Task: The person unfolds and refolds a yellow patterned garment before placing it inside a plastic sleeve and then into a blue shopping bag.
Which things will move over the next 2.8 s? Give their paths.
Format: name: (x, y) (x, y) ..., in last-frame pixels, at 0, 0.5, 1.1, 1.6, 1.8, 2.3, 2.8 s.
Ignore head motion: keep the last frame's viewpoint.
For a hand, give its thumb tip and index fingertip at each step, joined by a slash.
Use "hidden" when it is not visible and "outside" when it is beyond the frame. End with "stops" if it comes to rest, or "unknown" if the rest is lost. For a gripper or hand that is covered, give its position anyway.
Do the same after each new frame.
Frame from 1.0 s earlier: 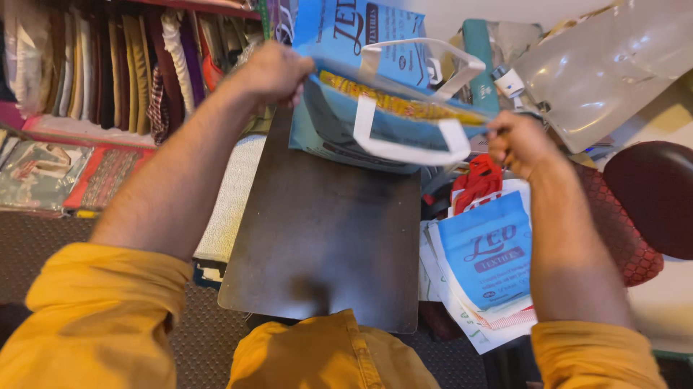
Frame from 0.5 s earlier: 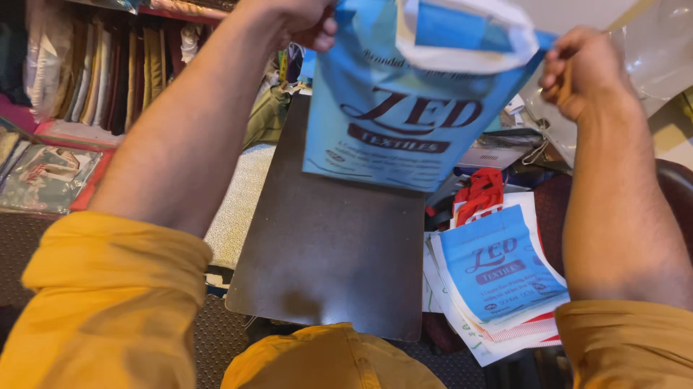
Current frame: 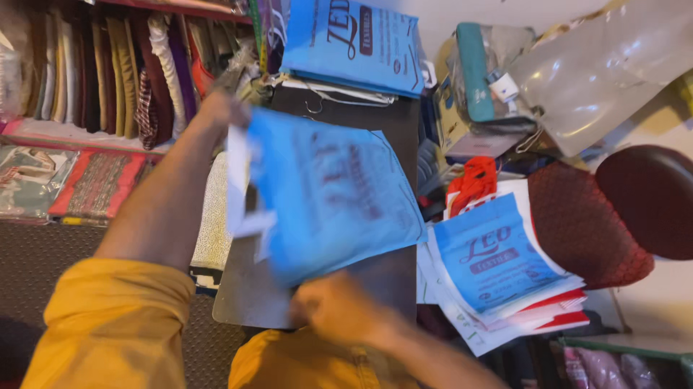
blue ZED Textiles shopping bag with yellow garment: (330, 197) (328, 202) (327, 207) (343, 170) (368, 96) (353, 19) (353, 26)
left hand: (249, 120)/(238, 121) (331, 222)/(330, 193) (278, 204)/(253, 204) (287, 127)/(282, 115) (307, 58)/(299, 43) (339, 18)/outside (289, 81)/(286, 78)
right hand: (299, 296)/(302, 300) (332, 215)/(336, 187) (394, 213)/(410, 217) (415, 196)/(416, 184) (437, 126)/(451, 107) (398, 53)/(414, 33) (420, 98)/(422, 80)

